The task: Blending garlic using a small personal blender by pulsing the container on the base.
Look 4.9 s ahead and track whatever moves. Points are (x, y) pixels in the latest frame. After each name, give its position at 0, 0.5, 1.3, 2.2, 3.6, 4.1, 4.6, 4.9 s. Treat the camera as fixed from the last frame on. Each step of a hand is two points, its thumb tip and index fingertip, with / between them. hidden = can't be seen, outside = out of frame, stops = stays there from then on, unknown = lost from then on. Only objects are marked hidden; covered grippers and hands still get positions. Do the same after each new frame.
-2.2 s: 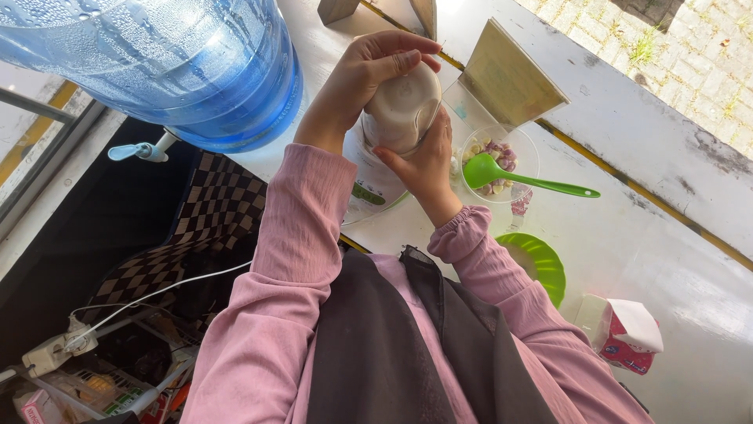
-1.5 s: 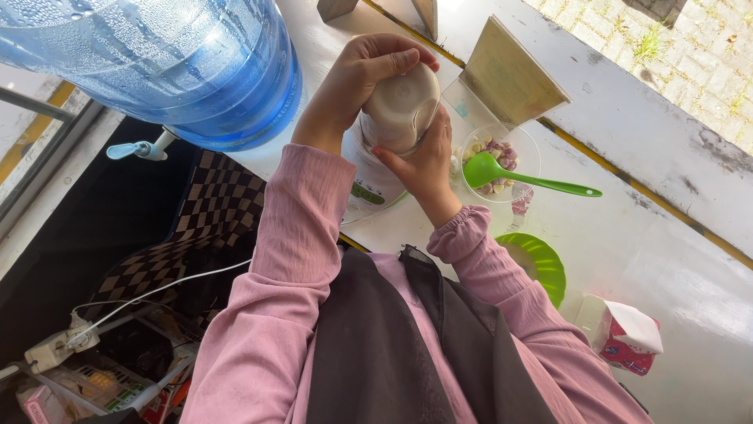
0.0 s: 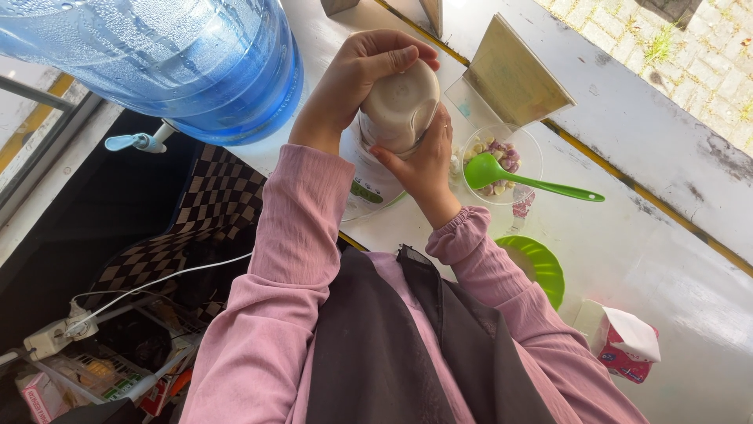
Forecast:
left hand: (417, 53)/(430, 56) outside/(432, 63) outside/(429, 64) outside/(430, 64) outside/(428, 62) stops

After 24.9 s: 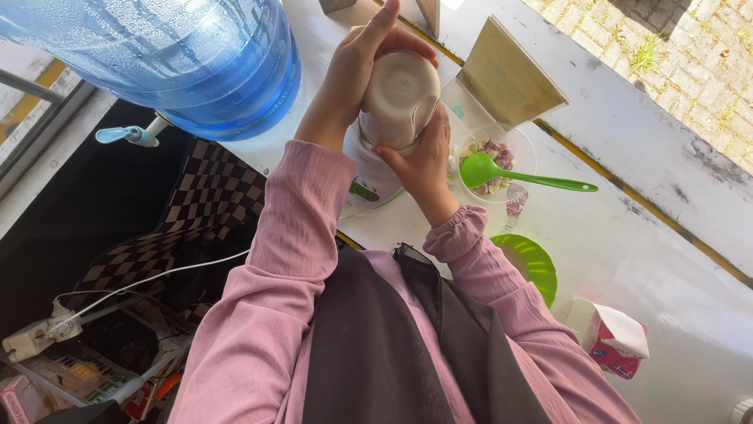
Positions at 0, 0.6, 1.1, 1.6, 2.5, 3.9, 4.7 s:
left hand: (396, 3)/(432, 63) (397, 5)/(431, 62) outside/(427, 63) (400, 62)/(422, 47) (396, 64)/(416, 51) stops

